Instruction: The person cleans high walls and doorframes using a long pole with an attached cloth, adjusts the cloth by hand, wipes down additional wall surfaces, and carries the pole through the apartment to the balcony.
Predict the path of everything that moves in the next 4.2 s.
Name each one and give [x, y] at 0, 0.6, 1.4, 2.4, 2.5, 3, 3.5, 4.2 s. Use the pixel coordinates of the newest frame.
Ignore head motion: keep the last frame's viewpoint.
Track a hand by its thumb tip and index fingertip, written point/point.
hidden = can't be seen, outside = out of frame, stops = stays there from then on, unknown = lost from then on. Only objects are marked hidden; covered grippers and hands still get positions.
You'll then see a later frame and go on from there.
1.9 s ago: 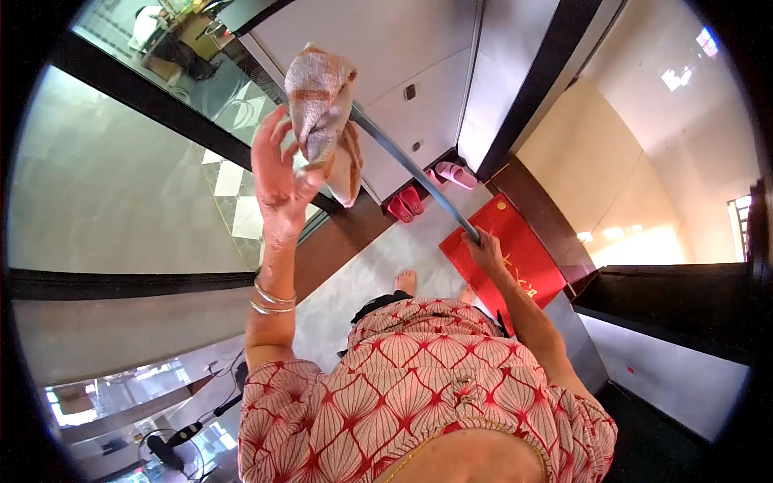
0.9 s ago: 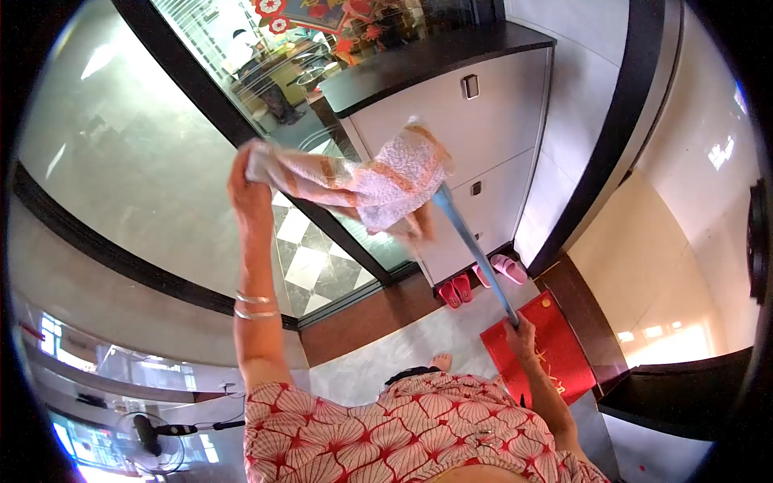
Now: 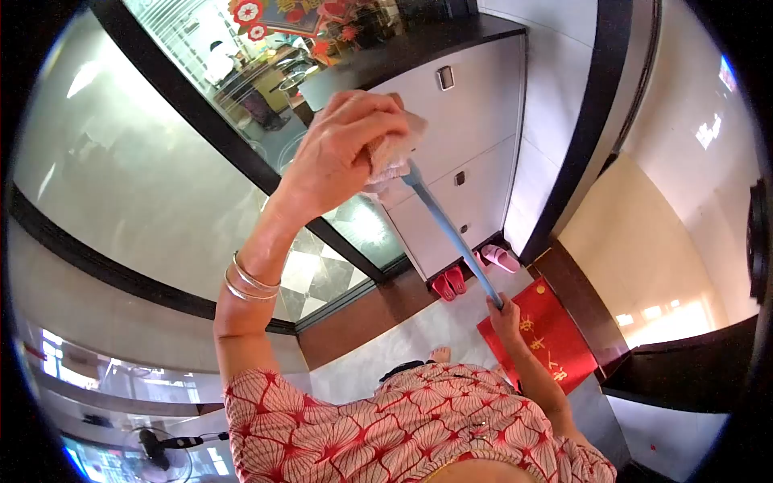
long blue pole: [469, 257] [495, 236] [516, 248] [494, 248] [495, 249] [487, 258] [501, 268] [529, 283]
white and orange cloth: [391, 151] [434, 90] [442, 105] [416, 117] [424, 114] [413, 127] [439, 154] [464, 143]
left hand: [374, 134]/[390, 117] [374, 122]/[370, 98] [360, 124]/[362, 106] [404, 86]/[421, 52] [404, 89]/[425, 59] [406, 102]/[420, 81] [434, 136]/[441, 115] [472, 131]/[480, 106]
right hand: [487, 300]/[492, 301] [499, 289]/[501, 295] [512, 297]/[514, 303] [504, 301]/[506, 304] [502, 303]/[505, 306] [505, 307]/[510, 312] [512, 314]/[516, 319] [504, 316]/[500, 322]

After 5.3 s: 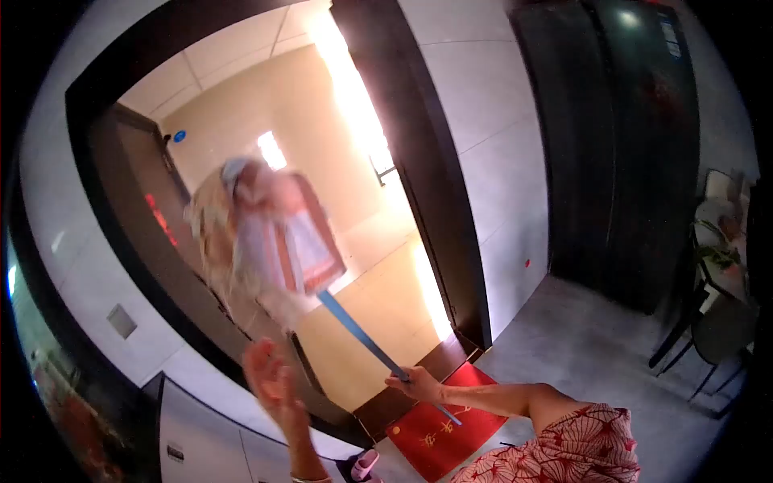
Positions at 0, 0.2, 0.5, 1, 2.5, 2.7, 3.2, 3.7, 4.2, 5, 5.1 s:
long blue pole: [383, 357] [406, 289] [423, 190] [232, 194] [124, 290] [180, 318] [299, 265] [437, 94] [490, 51] [484, 54] [487, 68]
white and orange cloth: [268, 235] [336, 98] outside outside hidden [75, 73] outside outside outside outside outside
left hand: [289, 370]/[259, 349] [410, 369]/[406, 363] [465, 368]/[442, 350] [340, 372]/[348, 378] [109, 266]/[119, 267] [141, 239]/[139, 240] [220, 150]/[222, 164] [418, 74]/[405, 72] [490, 56]/[473, 51] [491, 66]/[480, 59] [505, 87]/[494, 81]
right hand: [390, 381]/[394, 381] [411, 334]/[412, 335] [418, 258]/[418, 268] [266, 244]/[255, 234] [249, 400]/[245, 412] [250, 376]/[250, 388] [358, 307]/[356, 319] [510, 209]/[496, 218] [541, 153]/[530, 158] [534, 152]/[525, 147] [542, 169]/[534, 168]

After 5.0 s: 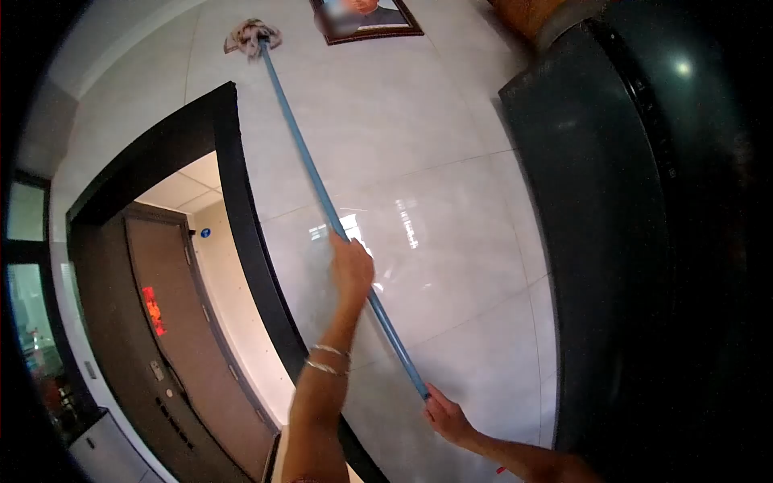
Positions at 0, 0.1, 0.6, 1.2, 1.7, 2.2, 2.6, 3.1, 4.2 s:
long blue pole: [335, 223] [360, 243] [403, 298] [452, 380] [480, 418] [502, 443] [502, 461] [482, 466] [480, 459]
white and orange cloth: [251, 39] [271, 50] [303, 106] [331, 240] [370, 300] [404, 347] [388, 372] [384, 370] [393, 355]
left hand: [355, 243]/[336, 233] [389, 280]/[369, 269] [465, 371]/[446, 364] [487, 438]/[483, 427] [405, 358]/[369, 338] [369, 364]/[372, 365] [341, 328]/[336, 323] [386, 335]/[395, 329] [379, 318]/[373, 317]
right hand: [426, 404]/[425, 387] [453, 423]/[449, 414] [513, 467]/[505, 469] [484, 452]/[488, 454] [510, 471]/[523, 479] outside outside outside outside

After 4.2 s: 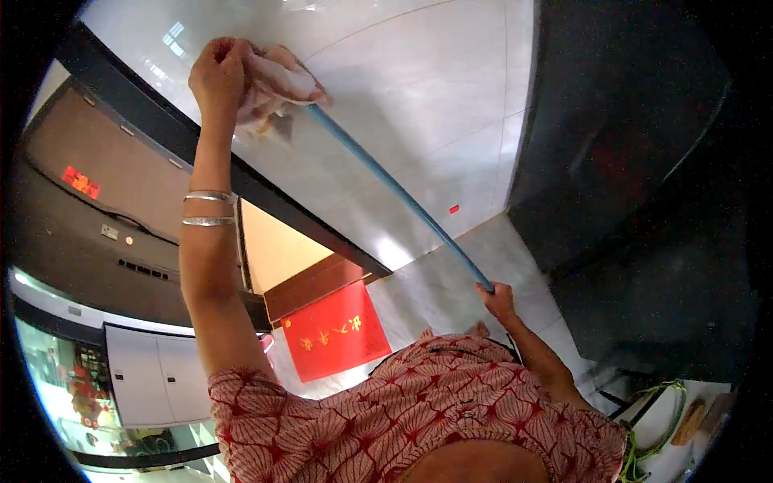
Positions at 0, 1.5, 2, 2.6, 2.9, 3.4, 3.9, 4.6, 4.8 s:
long blue pole: [423, 214] [402, 210] [363, 152] [338, 163] [333, 151] [254, 44] [234, 16] [263, 92] [266, 84]
white and orange cloth: [275, 89] [255, 99] [221, 38] [194, 32] [190, 27] hidden hidden hidden hidden
left hand: [241, 43]/[237, 44] [243, 37]/[259, 31] [157, 30]/[154, 28] [367, 179]/[377, 192] [364, 165]/[374, 177] outside/[242, 9] unknown
right hand: [476, 285]/[486, 294] [471, 279]/[481, 287] [439, 252]/[449, 259] [438, 293]/[442, 289] [451, 294]/[449, 295] [410, 235]/[412, 243] [387, 223]/[390, 214] [397, 222]/[403, 227] [393, 222]/[402, 223]

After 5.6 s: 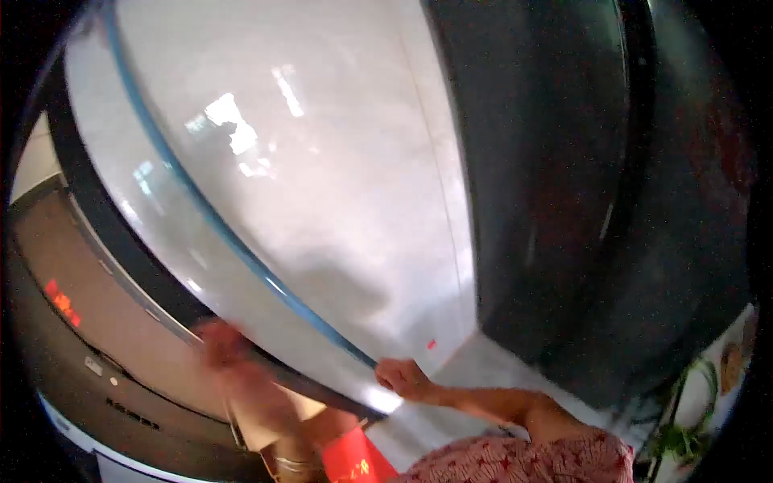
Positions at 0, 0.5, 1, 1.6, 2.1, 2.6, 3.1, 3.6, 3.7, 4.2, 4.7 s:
long blue pole: [210, 217] [179, 158] [149, 169] [100, 232] [102, 293] [173, 348] [135, 363] [80, 317] [61, 312] [65, 256] [98, 194]
left hand: [232, 355]/[236, 325] [343, 354]/[351, 337] [272, 339]/[291, 320] [218, 362]/[243, 361] [190, 393]/[204, 383] [89, 436]/[85, 435] unknown
right hand: [380, 370]/[388, 380] [321, 332]/[319, 338] [175, 233]/[175, 223] [100, 260]/[107, 262] [83, 276]/[97, 291] [85, 267]/[98, 255] [58, 287]/[72, 288] [56, 290]/[63, 294] [48, 301]/[56, 304] [93, 317]/[105, 316] [126, 281]/[132, 252]

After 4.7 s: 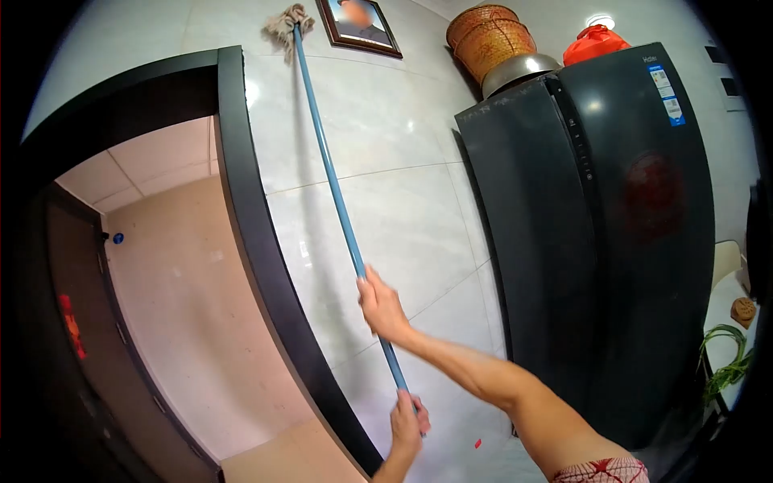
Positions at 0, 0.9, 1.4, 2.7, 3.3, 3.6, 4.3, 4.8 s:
long blue pole: [345, 223] [368, 214] [381, 184] [396, 65] [440, 80] [449, 88] [466, 127] [458, 182]
white and orange cloth: [289, 28] [324, 43] [350, 21] [400, 6] [437, 29] [446, 34] [474, 67] [453, 69]
left hand: [399, 391]/[418, 407] [431, 370]/[441, 375] [445, 341]/[455, 348] [420, 110]/[425, 120] [466, 113]/[467, 119] [471, 121]/[473, 127] [474, 177]/[477, 183] [495, 289]/[495, 292]
right hand: [362, 283]/[361, 271] [400, 286]/[399, 270] [406, 246]/[403, 235] [382, 80]/[379, 78] [430, 91]/[425, 87] [442, 98]/[438, 94] [462, 151]/[463, 144] [487, 261]/[490, 245]

